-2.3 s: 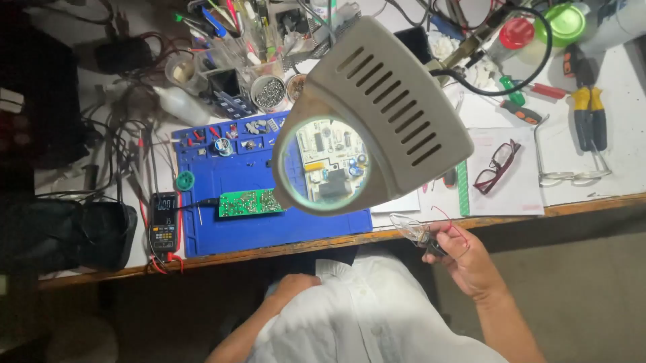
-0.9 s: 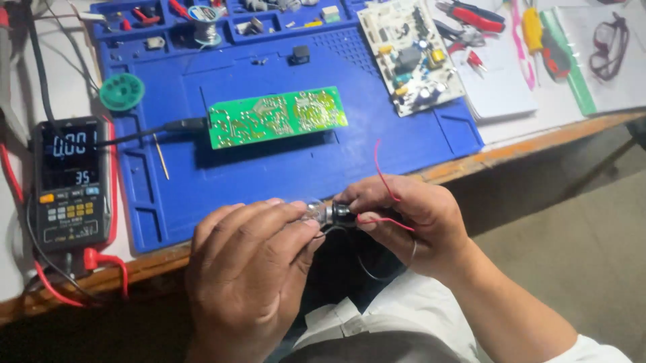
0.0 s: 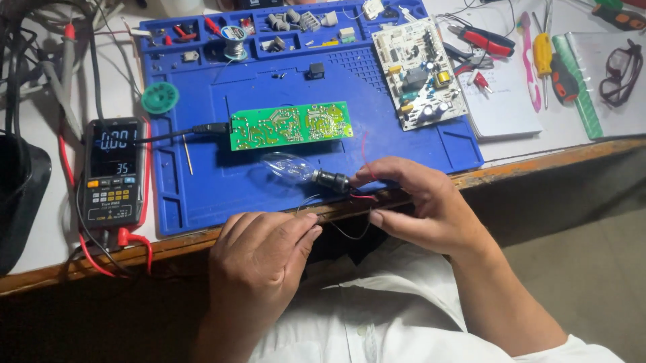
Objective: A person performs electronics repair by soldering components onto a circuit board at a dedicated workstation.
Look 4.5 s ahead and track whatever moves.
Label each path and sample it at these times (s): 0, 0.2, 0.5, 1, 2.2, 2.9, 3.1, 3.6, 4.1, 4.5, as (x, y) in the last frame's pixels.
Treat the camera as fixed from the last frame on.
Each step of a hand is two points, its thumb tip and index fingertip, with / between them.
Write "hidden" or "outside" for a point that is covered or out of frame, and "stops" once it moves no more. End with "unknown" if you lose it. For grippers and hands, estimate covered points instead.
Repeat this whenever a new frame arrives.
clear light bulb with black socket and wires: (306, 174) (304, 181) (305, 182) (303, 188) (303, 174) (297, 174) (296, 169) (294, 161) (291, 158) (295, 165)
left hand: (317, 226)/(311, 222) (333, 231)/(327, 229) (351, 257)/(348, 256) (329, 284)/(325, 243) (353, 202)/(342, 201) (326, 203)/(318, 206) (296, 190)/(290, 190) (244, 135)/(245, 130) (225, 130)/(228, 129) (213, 179)/(211, 169)
right hand: (371, 214)/(360, 179) (366, 212)/(360, 189) (339, 218)/(336, 205) (339, 220)/(333, 214) (371, 204)/(353, 203) (350, 188)/(356, 179) (354, 167)/(352, 162) (311, 120)/(318, 124) (303, 98)/(308, 101) (377, 129)/(380, 136)

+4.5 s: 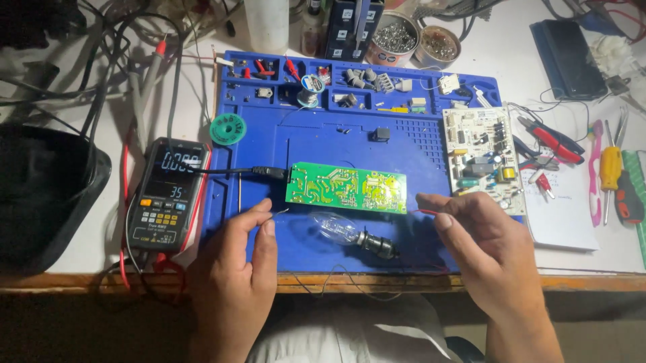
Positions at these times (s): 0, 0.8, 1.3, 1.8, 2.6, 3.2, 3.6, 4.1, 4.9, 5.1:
green circuit board: (346, 188) (357, 156) (360, 171) (354, 173) stops
left hand: (266, 227)/(266, 215) (282, 165)/(289, 167) (295, 198)/(298, 203) (310, 162)/(302, 189) (314, 162)/(307, 182) (317, 160)/(313, 183) (317, 160)/(313, 182) (319, 160)/(313, 182) (333, 164)/(332, 171) (337, 161)/(336, 169)
right hand: (442, 216)/(441, 220) (450, 168)/(455, 175) (439, 185)/(451, 202) (377, 160)/(373, 159) (381, 166)/(374, 166) (376, 165)/(373, 170) (377, 165)/(373, 169) (375, 164)/(373, 169) (367, 170)/(371, 166) (376, 165)/(379, 158)

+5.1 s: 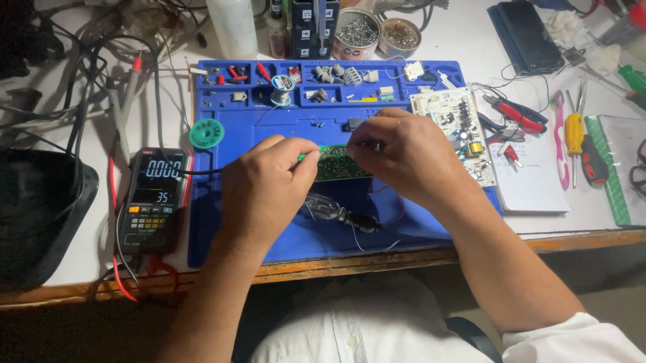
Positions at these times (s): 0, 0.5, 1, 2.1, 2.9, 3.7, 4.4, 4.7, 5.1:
clear light bulb with black socket and wires: (337, 213) (353, 226) (283, 195) (195, 106) stops
green circuit board: (335, 163) (335, 163) (335, 163) (337, 162) (335, 202) (335, 198) (336, 196) stops
left hand: (313, 150)/(313, 157) (316, 221)/(330, 237) (269, 205)/(279, 186) (304, 195)/(293, 138) (306, 236)/(294, 180) (304, 234)/(290, 177) stops
right hand: (351, 150)/(353, 143) (390, 231)/(391, 223) (407, 239)/(398, 221) (380, 181)/(393, 137) (387, 225)/(396, 173) (388, 223)/(398, 172) stops

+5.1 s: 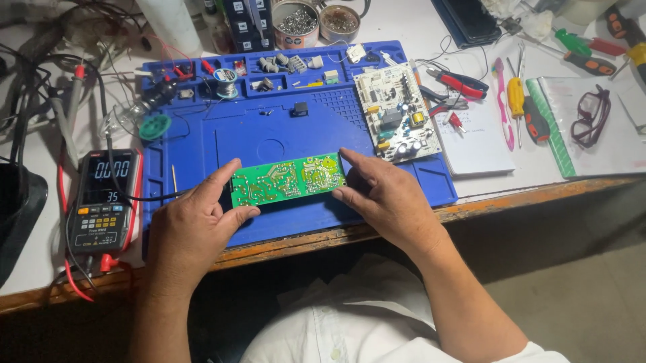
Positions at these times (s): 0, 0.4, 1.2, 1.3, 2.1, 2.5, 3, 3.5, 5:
green circuit board: (288, 179) (289, 181) (289, 182) (288, 182) (290, 185) (307, 193) (326, 195) (291, 186) (290, 186)
blue and yellow soldering iron: hidden hidden hidden hidden hidden outside outside hidden (390, 84)
left hand: (257, 218)/(237, 163) (257, 218)/(237, 162) (257, 217)/(238, 162) (258, 219)/(238, 162) (264, 215)/(240, 166) (256, 198)/(255, 171) (254, 195)/(254, 167) (266, 210)/(245, 171) (261, 221)/(239, 171)
right hand: (337, 195)/(341, 150) (338, 195)/(341, 151) (338, 194)/(342, 152) (339, 194)/(343, 149) (419, 56)/(419, 24) outside outside outside (382, 89)/(382, 91)

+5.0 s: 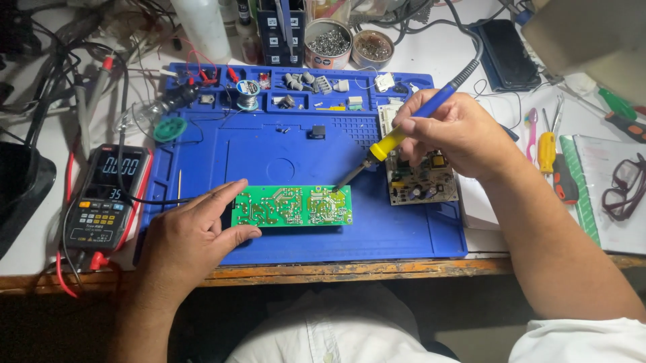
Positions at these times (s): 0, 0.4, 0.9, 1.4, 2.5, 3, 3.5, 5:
blue and yellow soldering iron: (409, 126) (417, 123) (416, 128) (415, 130) (425, 206) (426, 205) (424, 207) (423, 211)
right hand: (401, 126)/(401, 127) (413, 123)/(406, 122) (412, 130)/(406, 128) (414, 131)/(411, 131) (436, 209)/(429, 203) (440, 208)/(434, 201) (438, 212)/(427, 203) (434, 211)/(424, 204)

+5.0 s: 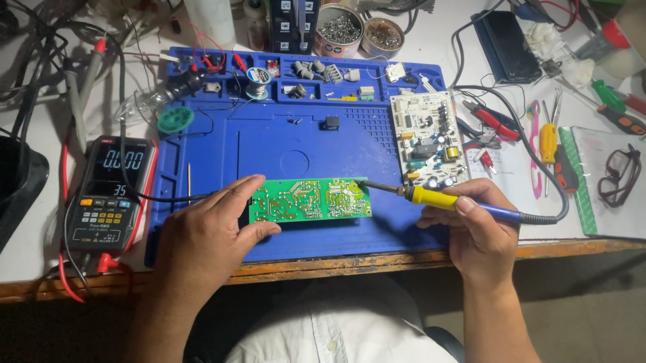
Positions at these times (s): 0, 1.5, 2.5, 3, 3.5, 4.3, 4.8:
spool of solder wire: (258, 83) (261, 79) (323, 153) (320, 163) stops
left hand: (277, 231)/(257, 178) (261, 95)/(256, 75) (343, 170)/(357, 138) (334, 178)/(348, 143) (333, 178)/(346, 146) stops

